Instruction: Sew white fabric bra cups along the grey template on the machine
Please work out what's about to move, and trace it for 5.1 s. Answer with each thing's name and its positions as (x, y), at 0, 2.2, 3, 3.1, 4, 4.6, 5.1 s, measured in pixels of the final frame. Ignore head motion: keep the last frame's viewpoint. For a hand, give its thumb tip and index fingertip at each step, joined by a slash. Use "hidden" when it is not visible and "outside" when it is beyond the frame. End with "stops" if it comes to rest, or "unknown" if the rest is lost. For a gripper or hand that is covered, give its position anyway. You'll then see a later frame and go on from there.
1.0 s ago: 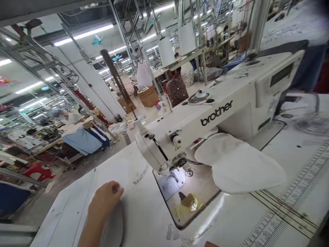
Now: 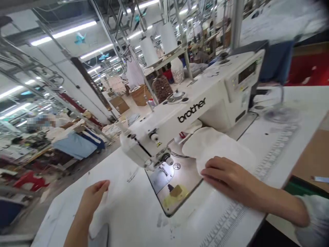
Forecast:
white fabric cup piece: (218, 152) (215, 147) (190, 215) (183, 216) (180, 220) (178, 224) (182, 225)
white fabric lining piece: (105, 202) (173, 187) hidden hidden hidden hidden hidden
left hand: (110, 180)/(109, 185) (196, 154)/(206, 157) unknown
right hand: (207, 177)/(202, 178) (223, 161)/(222, 166) (190, 189)/(181, 181) (182, 188)/(175, 179) (181, 191)/(176, 174) (193, 210)/(183, 175) (206, 213)/(193, 189)

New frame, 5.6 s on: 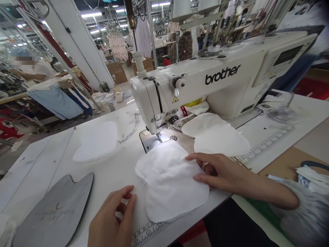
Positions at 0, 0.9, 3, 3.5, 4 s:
white fabric cup piece: (172, 180) (171, 180) (169, 173) (167, 176) (164, 166)
right hand: (194, 176)/(185, 162) (193, 174)/(185, 163) (171, 139)/(169, 142) (168, 138)/(168, 143) (189, 179)/(179, 162)

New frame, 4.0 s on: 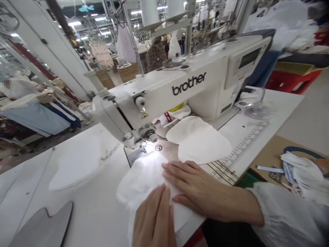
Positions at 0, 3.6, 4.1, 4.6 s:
white fabric cup piece: (147, 185) (158, 195) (150, 182) (150, 201)
right hand: (173, 196)/(163, 176) (157, 158)/(162, 166) (159, 234)/(143, 206) (162, 218)/(154, 172)

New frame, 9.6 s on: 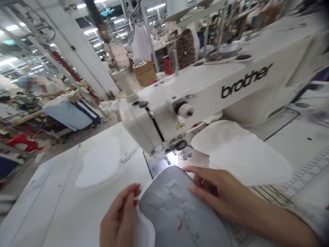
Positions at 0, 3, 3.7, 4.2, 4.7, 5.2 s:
white fabric cup piece: (145, 230) (181, 170) (179, 219) (184, 232) (182, 234) (176, 228)
grey cup template: (177, 214) (180, 194) (189, 228) (182, 234) (184, 236) (178, 232)
left hand: (131, 193)/(133, 187) (169, 189)/(171, 178) (178, 198)/(177, 180) (181, 210)/(180, 186) (186, 209)/(180, 187) (190, 215)/(190, 190)
right hand: (191, 185)/(180, 172) (197, 197)/(193, 196) (195, 206)/(195, 199) (197, 234)/(191, 190) outside/(198, 216) outside/(200, 215)

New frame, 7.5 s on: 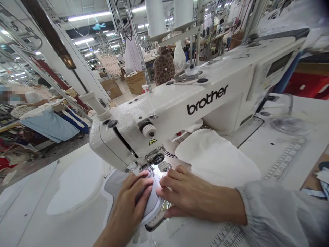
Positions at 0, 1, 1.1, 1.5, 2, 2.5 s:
white fabric cup piece: (135, 198) (133, 191) (133, 191) (128, 194) (125, 201) (126, 205)
grey cup template: (131, 193) (129, 188) (129, 188) (124, 192) (120, 199) (122, 203)
right hand: (164, 218)/(162, 194) (161, 207)/(161, 189) (162, 207)/(162, 190) (159, 205)/(159, 183) (160, 203)/(163, 184) (160, 201)/(161, 187)

